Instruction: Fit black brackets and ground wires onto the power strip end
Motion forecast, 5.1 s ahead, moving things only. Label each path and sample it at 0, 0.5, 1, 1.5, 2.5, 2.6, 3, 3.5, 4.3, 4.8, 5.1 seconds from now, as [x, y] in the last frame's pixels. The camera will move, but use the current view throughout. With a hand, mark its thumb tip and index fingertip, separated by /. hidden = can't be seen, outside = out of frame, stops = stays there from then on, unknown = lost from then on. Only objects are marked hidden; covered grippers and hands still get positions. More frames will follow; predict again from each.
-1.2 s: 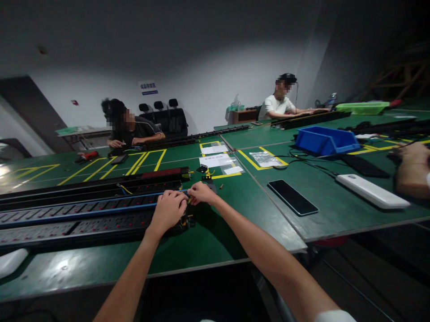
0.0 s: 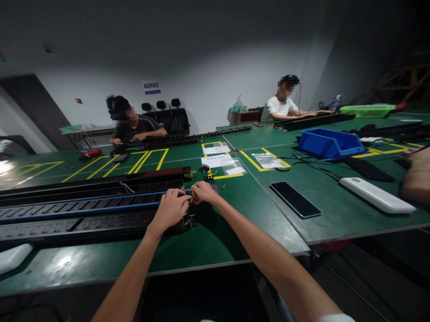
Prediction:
right hand: [192, 188]/[190, 194] [187, 192]/[184, 190] [187, 192]/[186, 192] [187, 191]/[185, 191] [186, 191]/[187, 192] [186, 191]/[187, 192] [186, 191]/[187, 191] [186, 192]/[188, 192] [224, 177]/[222, 178] [226, 187]/[223, 186] [225, 181]/[225, 181]

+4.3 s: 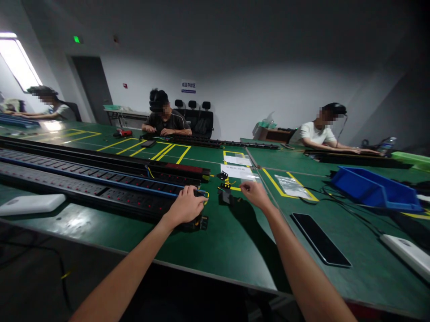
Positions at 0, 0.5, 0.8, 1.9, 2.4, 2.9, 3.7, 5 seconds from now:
left hand: [202, 202]/[208, 200] [202, 201]/[207, 199] [201, 201]/[206, 198] [206, 190]/[205, 193] [203, 187]/[202, 191] [197, 183]/[198, 184] [197, 179]/[199, 183] [204, 187]/[199, 194]
right hand: [243, 188]/[239, 189] [241, 199]/[238, 197] [242, 192]/[241, 193] [210, 203]/[207, 198] [210, 203]/[207, 198] [205, 197]/[204, 201] [208, 191]/[207, 196] [207, 192]/[205, 194]

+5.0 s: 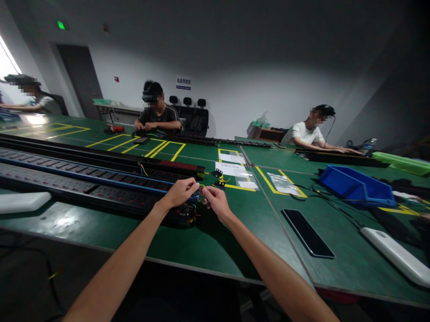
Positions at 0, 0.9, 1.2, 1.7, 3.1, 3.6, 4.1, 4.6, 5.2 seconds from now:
left hand: [199, 184]/[193, 192] [200, 182]/[190, 194] [200, 180]/[188, 191] [199, 179]/[185, 187] [197, 185]/[189, 192] [196, 185]/[188, 191] [194, 175]/[189, 187] [201, 185]/[192, 190] [199, 184]/[190, 190]
right hand: [202, 189]/[200, 192] [202, 191]/[199, 193] [200, 191]/[199, 192] [201, 188]/[199, 189] [204, 188]/[201, 194] [205, 187]/[201, 191] [205, 185]/[201, 191] [207, 187]/[204, 192] [210, 191]/[210, 196]

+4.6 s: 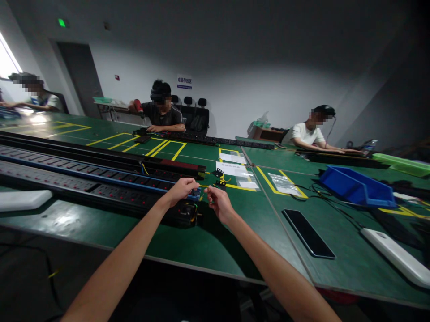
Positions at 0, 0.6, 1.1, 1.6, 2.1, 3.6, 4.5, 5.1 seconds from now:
right hand: [208, 187]/[205, 192] [211, 191]/[211, 196] stops

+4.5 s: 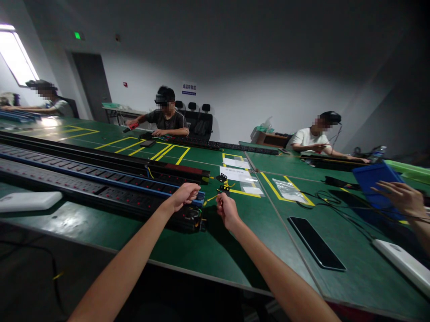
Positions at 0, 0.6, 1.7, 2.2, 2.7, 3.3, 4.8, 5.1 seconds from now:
left hand: [202, 189]/[192, 192] [202, 188]/[192, 192] [202, 188]/[192, 192] [202, 188]/[192, 192] [205, 188]/[203, 191] [204, 190]/[200, 196] stops
right hand: [218, 196]/[218, 201] [218, 196]/[218, 201] [217, 196]/[218, 201] [217, 194]/[217, 200] [211, 193]/[209, 197] [209, 194]/[207, 200] stops

